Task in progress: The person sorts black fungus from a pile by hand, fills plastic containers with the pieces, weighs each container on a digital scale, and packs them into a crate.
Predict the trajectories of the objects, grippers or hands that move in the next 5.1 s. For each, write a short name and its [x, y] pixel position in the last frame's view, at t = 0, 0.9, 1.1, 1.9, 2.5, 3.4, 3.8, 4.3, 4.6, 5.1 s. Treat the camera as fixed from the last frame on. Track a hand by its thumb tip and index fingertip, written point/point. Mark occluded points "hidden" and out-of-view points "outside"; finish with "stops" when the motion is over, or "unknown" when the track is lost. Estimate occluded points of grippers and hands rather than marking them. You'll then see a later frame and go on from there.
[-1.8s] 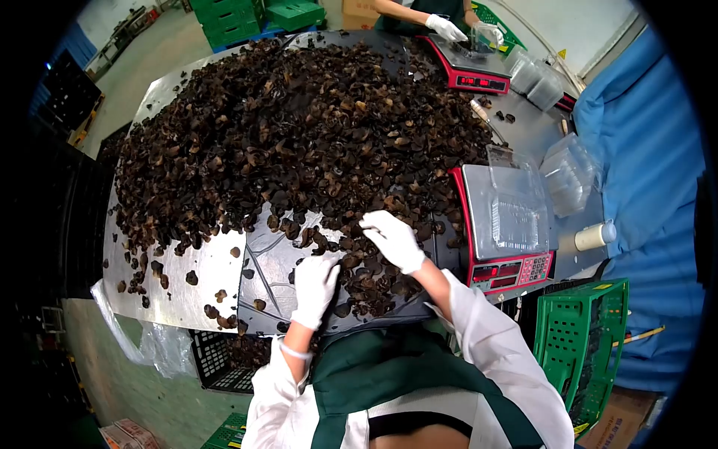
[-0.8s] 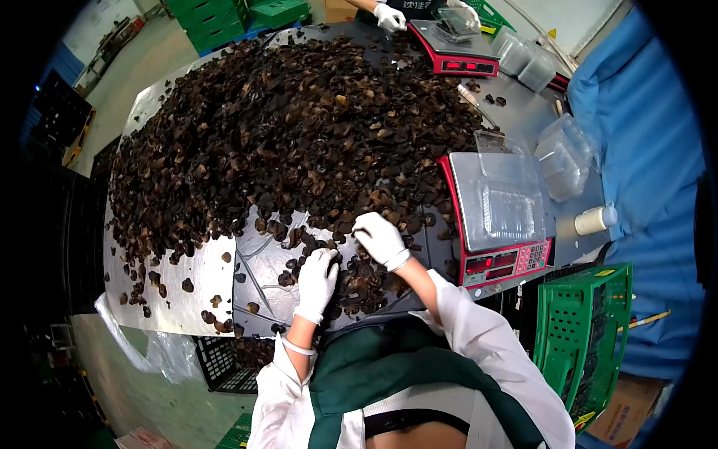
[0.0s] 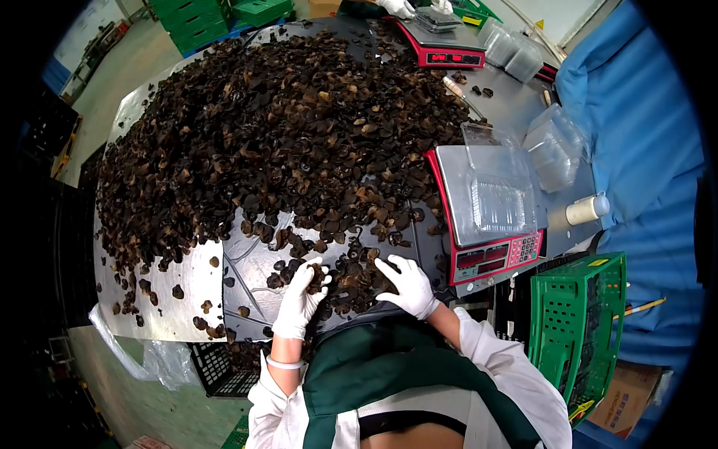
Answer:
handful of black fungus: [387, 281] [376, 260] [362, 257] [528, 204] [506, 207] stops
handful of black fungus: hidden hidden hidden hidden hidden hidden [370, 249] [366, 240] [412, 248] [392, 266]
left hand: [307, 268]/[317, 258] [292, 259]/[329, 240] [302, 257]/[346, 239] [298, 298]/[297, 293] [298, 290]/[296, 287] [303, 311]/[304, 300] [291, 301]/[293, 301] [302, 291]/[299, 286] [276, 301]/[281, 291] [310, 305]/[310, 300]
right hand: [380, 293]/[381, 260] [382, 244]/[359, 239] [375, 241]/[355, 237] [545, 194]/[535, 187] [370, 308]/[356, 276] [377, 255]/[369, 246] [356, 256]/[358, 250] [363, 247]/[361, 245] [416, 230]/[403, 234] [383, 271]/[385, 260]

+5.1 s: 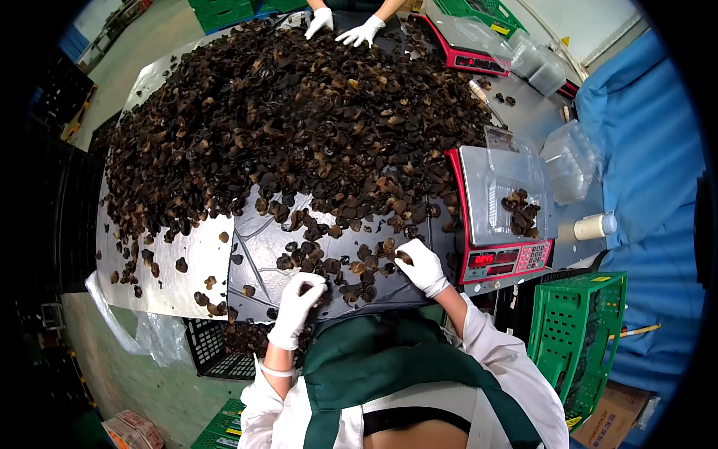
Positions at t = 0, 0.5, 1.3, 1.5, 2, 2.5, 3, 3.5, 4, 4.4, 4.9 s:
handful of black fungus: [405, 258] [414, 261] [377, 292] [389, 281] [370, 270] [408, 253] [450, 233] [492, 211] [517, 207] stops
small bunch of black fungus scraps: [311, 291] [320, 291] [243, 339] hidden hidden hidden hidden hidden hidden hidden hidden
loose black fungus pieces: hidden hidden [317, 265] [317, 265] [317, 265] [317, 265] [317, 265] [317, 265] [317, 265] [332, 268] [277, 307]
left hand: [321, 289]/[321, 284] [329, 288]/[331, 283] [233, 331]/[243, 321] [260, 330]/[269, 318] [342, 261]/[346, 257] [395, 268]/[395, 253] [397, 277]/[396, 264] [281, 277]/[275, 267] [218, 319]/[208, 312] [288, 264]/[276, 251] [270, 295]/[267, 295]
right hand: [396, 263]/[399, 252] [432, 248]/[408, 235] [373, 294]/[367, 289] [376, 274]/[372, 274] [364, 257]/[353, 264] [368, 243]/[357, 245] [376, 241]/[366, 240] [519, 196]/[502, 193] [545, 199]/[555, 189] [391, 289]/[399, 234] [290, 322]/[275, 279]

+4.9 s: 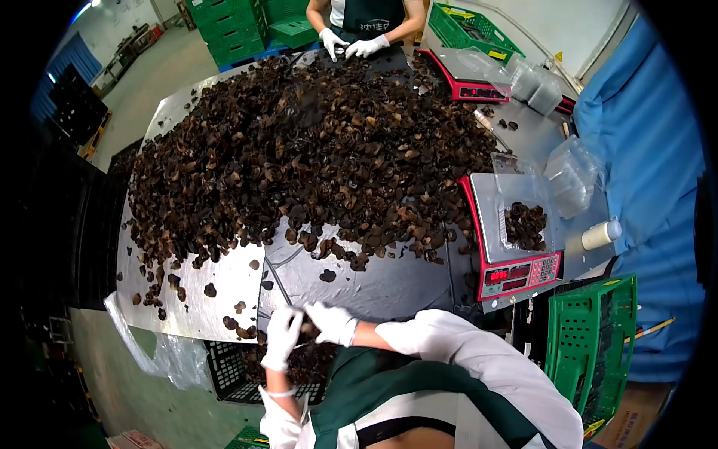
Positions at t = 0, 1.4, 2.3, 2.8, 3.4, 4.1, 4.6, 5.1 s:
handful of black fungus: hidden hidden hidden hidden hidden [382, 315] [388, 313] [371, 325]
left hand: [301, 318]/[298, 319] [330, 288]/[321, 266] [358, 314]/[349, 293] [307, 315]/[297, 299] [297, 271]/[296, 267] [346, 315]/[345, 304] [312, 312]/[310, 304] [332, 321]/[327, 319]
right hand: [319, 344]/[305, 303] [370, 285]/[352, 256] [390, 293]/[384, 262] [368, 254]/[359, 243] [412, 276]/[412, 273] [393, 292]/[368, 297] [383, 293]/[378, 303] [359, 319]/[347, 314]

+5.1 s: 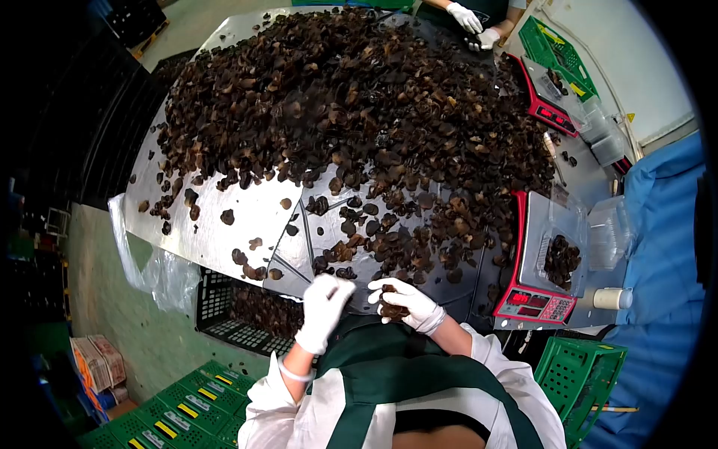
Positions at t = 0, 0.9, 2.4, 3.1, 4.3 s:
handful of black fungus: [393, 305] [404, 301] [379, 274] [390, 263] [401, 274]
left hand: [356, 289]/[351, 286] [289, 299]/[284, 290] [322, 208]/[320, 203] [371, 234]/[373, 229] [400, 180]/[398, 163]
right hand: [383, 296]/[371, 285] [399, 276]/[395, 288] [379, 251]/[370, 254] [389, 232]/[385, 230] [392, 253]/[387, 255]

